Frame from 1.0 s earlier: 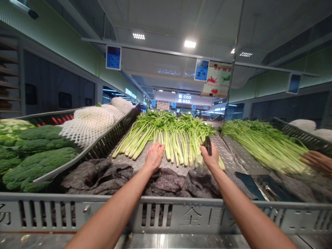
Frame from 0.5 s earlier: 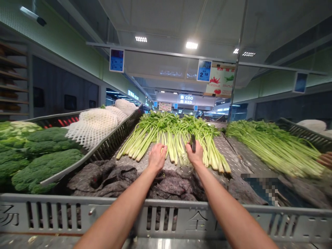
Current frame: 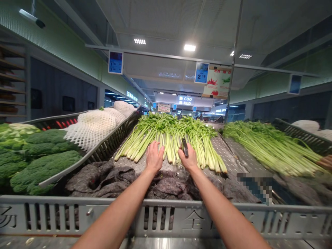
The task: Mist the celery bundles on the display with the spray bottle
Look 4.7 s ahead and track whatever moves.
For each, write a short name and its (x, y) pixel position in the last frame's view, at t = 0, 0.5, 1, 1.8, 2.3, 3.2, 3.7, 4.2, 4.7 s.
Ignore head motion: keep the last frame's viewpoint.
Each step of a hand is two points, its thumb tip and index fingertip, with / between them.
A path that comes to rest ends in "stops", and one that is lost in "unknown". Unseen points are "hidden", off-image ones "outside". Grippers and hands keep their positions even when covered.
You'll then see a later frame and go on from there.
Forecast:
left hand: (162, 147)/(161, 143) (185, 174)/(180, 158) (185, 177)/(180, 158) (185, 179)/(179, 163) (185, 177)/(181, 158) (186, 177)/(180, 157) (185, 177)/(180, 155) (184, 177)/(179, 159) (185, 179)/(180, 161)

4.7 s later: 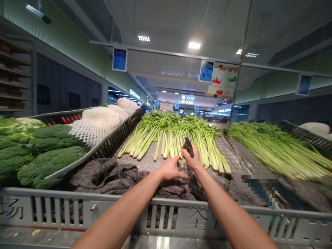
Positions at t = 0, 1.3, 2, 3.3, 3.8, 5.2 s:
clear spray bottle with black nozzle: (185, 158) (187, 158) (199, 156) (216, 166) (214, 165) (201, 161)
left hand: (188, 178)/(183, 160) (188, 178)/(183, 158) (201, 177)/(192, 154) (222, 192)/(206, 165) (219, 190)/(206, 164) (210, 178)/(201, 154)
right hand: (183, 148)/(182, 146) (186, 147)/(185, 147) (199, 143)/(198, 143) (212, 154)/(212, 152) (212, 152)/(211, 153) (193, 153)/(196, 151)

